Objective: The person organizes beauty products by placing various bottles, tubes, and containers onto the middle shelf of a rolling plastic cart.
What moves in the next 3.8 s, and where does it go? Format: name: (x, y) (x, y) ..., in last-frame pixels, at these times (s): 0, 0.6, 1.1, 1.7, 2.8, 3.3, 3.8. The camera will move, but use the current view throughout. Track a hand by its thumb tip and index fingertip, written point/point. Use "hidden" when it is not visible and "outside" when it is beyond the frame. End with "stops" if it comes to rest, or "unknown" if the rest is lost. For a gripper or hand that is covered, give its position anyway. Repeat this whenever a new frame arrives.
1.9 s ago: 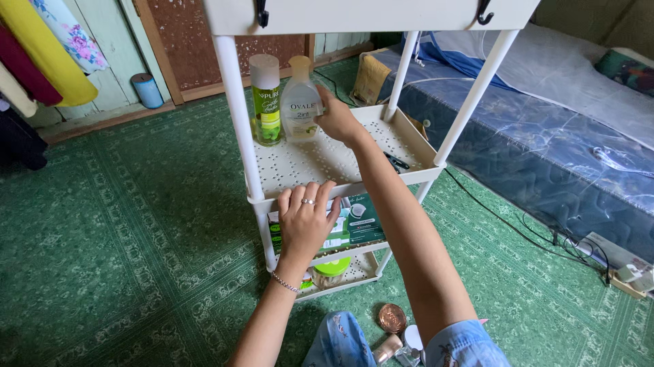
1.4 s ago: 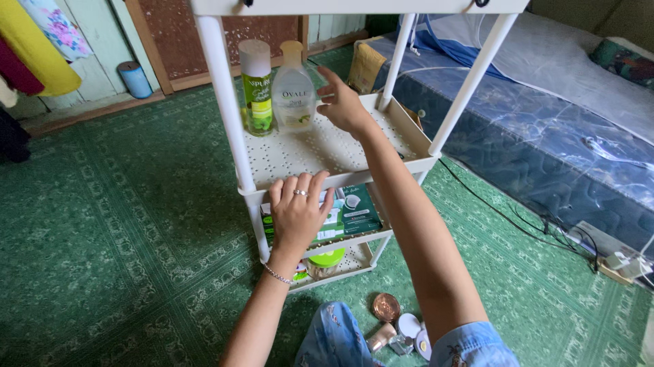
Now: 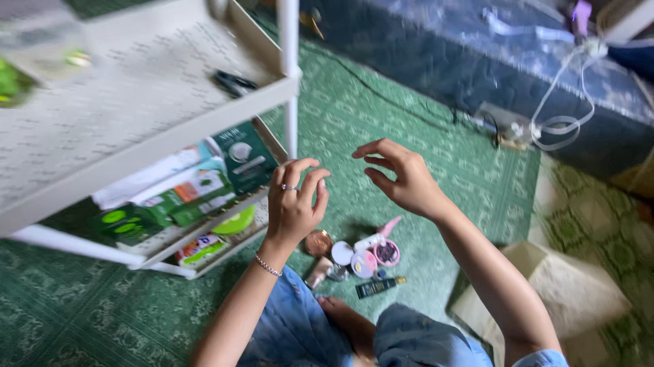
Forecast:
pink tube with black cap: (388, 227) (388, 227) (387, 225) (394, 202) (38, 121) outside outside
left hand: (320, 181)/(323, 173) (344, 219)/(345, 212) (349, 233)/(351, 226) (337, 216)/(339, 208) (142, 195)/(135, 191) (112, 176)/(84, 146) (124, 172)/(107, 148)
right hand: (370, 173)/(357, 154) (397, 205)/(389, 195) (398, 230)/(395, 218) (402, 196)/(400, 191) (208, 20)/outside outside outside

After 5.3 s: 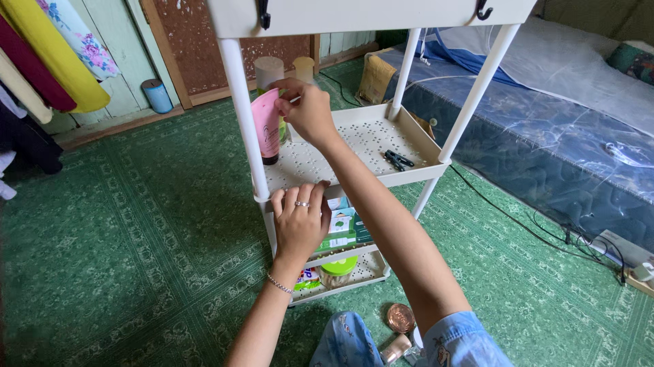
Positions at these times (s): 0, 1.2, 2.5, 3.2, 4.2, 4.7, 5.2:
pink tub with black label: (472, 354) (472, 354) (472, 354) (472, 354) (475, 318) (479, 269) (475, 209)
left hand: (324, 203)/(323, 182) (338, 199)/(332, 182) (437, 301)/(439, 295) (418, 338)/(420, 334) (428, 326)/(434, 317) (441, 286)/(444, 269) (407, 233)/(418, 224)
right hand: (279, 103)/(274, 85) (367, 135)/(362, 123) (484, 282)/(482, 276) (468, 359)/(469, 343) (465, 336)/(480, 305) (466, 292)/(481, 246) (462, 244)/(472, 175)

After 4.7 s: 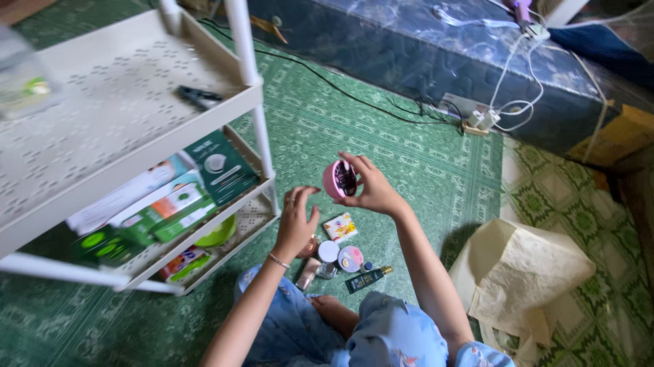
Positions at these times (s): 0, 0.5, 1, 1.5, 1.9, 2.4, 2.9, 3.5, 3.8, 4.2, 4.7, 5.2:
pink tub with black label: (340, 179) (270, 142) (157, 56) (150, 53) (174, 62) (169, 64) (205, 94) (202, 99) stops
left hand: (316, 206)/(314, 190) (234, 185)/(236, 172) (167, 158)/(151, 137) (160, 155)/(147, 136) (162, 155)/(148, 134) (165, 155)/(150, 133) (168, 154)/(156, 133) (172, 161)/(164, 143) (244, 179)/(245, 173) (306, 208)/(306, 202) (328, 240)/(330, 232) (319, 270)/(326, 256)
right hand: (337, 204)/(339, 154) (285, 180)/(268, 89) (164, 80)/(144, 11) (172, 86)/(144, 9) (159, 64)/(183, 16) (158, 68)/(181, 25) (209, 101)/(222, 87) (199, 62)/(186, 33) (279, 121)/(265, 109) (332, 178)/(325, 170) (350, 219)/(347, 206) (347, 288)/(340, 250)

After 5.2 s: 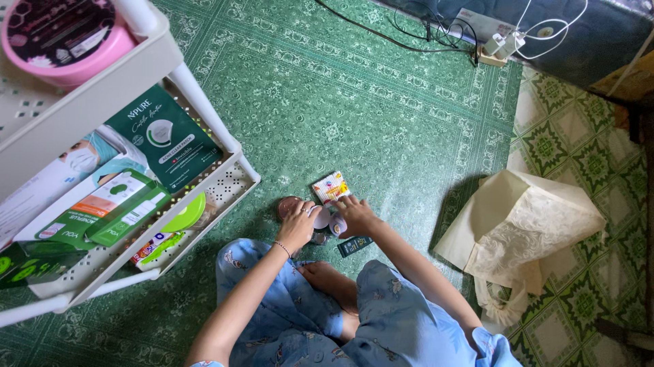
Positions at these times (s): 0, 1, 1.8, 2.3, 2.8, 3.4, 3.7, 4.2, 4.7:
white cream jar: (321, 218) (323, 215) (320, 177) (206, 250) outside outside outside outside outside
left hand: (311, 224)/(318, 208) (320, 231)/(323, 199) (332, 195)/(296, 135) (281, 202)/(166, 185) (33, 173)/outside outside outside (10, 175)/outside outside
right hand: (342, 240)/(333, 200) (338, 245)/(329, 202) (334, 148)/(319, 147) (263, 238)/(211, 136) outside outside outside outside outside

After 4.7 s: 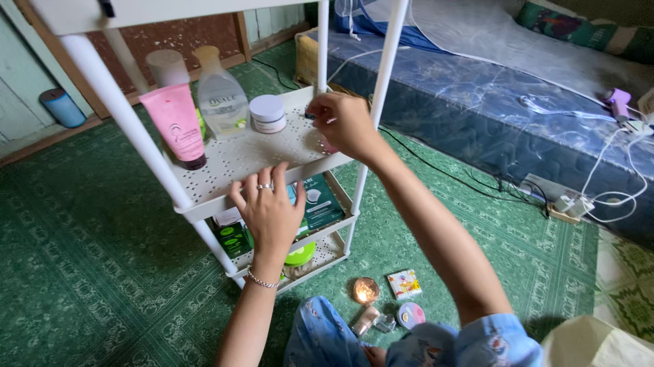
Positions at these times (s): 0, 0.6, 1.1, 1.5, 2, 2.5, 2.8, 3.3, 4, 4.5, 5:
black clips: (311, 115) (311, 115) (311, 115) (311, 115) (311, 115) (311, 115) (311, 115) (311, 115) (311, 115) (327, 129) (345, 144)
white cream jar: hidden hidden hidden hidden hidden hidden hidden (408, 267) (386, 192) (383, 175) (383, 166)
flat round lilac and pink tin: (411, 315) (411, 315) (411, 315) (411, 315) (408, 328) (413, 316) (408, 288) (412, 258) (396, 174) (388, 160) (389, 148)
left hand: (298, 181)/(282, 166) (372, 203)/(369, 193) (412, 275)/(413, 267) (398, 314)/(399, 307) (393, 313)/(393, 307) (388, 306)/(389, 299) (383, 293)/(383, 279) (385, 270)/(387, 247) (317, 109)/(324, 107) (316, 123)/(321, 117) (343, 141)/(341, 128)
right hand: (319, 123)/(312, 110) (429, 204)/(419, 192) (428, 295)/(422, 278) (412, 343)/(411, 305) (406, 342)/(402, 320) (413, 338)/(408, 306) (412, 314)/(402, 280) (417, 280)/(399, 248) (401, 199)/(374, 142) (387, 186)/(375, 138) (387, 178)/(376, 125)

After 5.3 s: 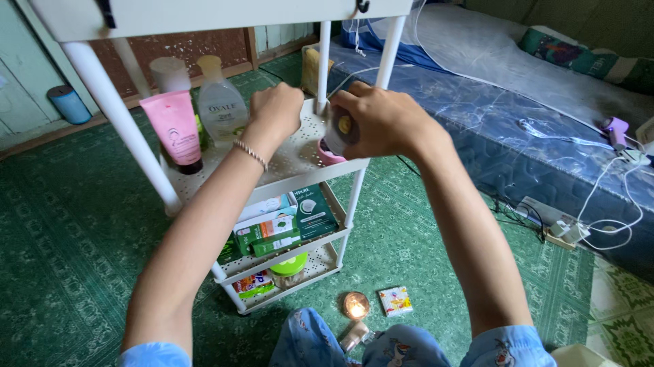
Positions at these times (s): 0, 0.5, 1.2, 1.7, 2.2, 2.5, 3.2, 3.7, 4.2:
white cream jar: (335, 141) (299, 115) (302, 118) stops
flat round lilac and pink tin: (344, 125) (300, 101) (301, 107) (297, 112) (296, 112) (294, 110) (277, 102) (278, 110) (278, 110)
left hand: (287, 113)/(291, 113) (277, 157)/(273, 157) (282, 158)/(271, 161) (282, 156)/(273, 161) (282, 157)/(273, 161) (283, 158)/(273, 162) (282, 158)/(274, 154) (284, 157)/(273, 152) (295, 156)/(290, 149)
right hand: (347, 155)/(334, 104) (312, 128)/(299, 96) (288, 110)/(316, 98) (289, 120)/(317, 106) (298, 129)/(305, 105) (288, 125)/(313, 113) (273, 122)/(272, 91) (273, 86)/(281, 72) (323, 147)/(323, 129)

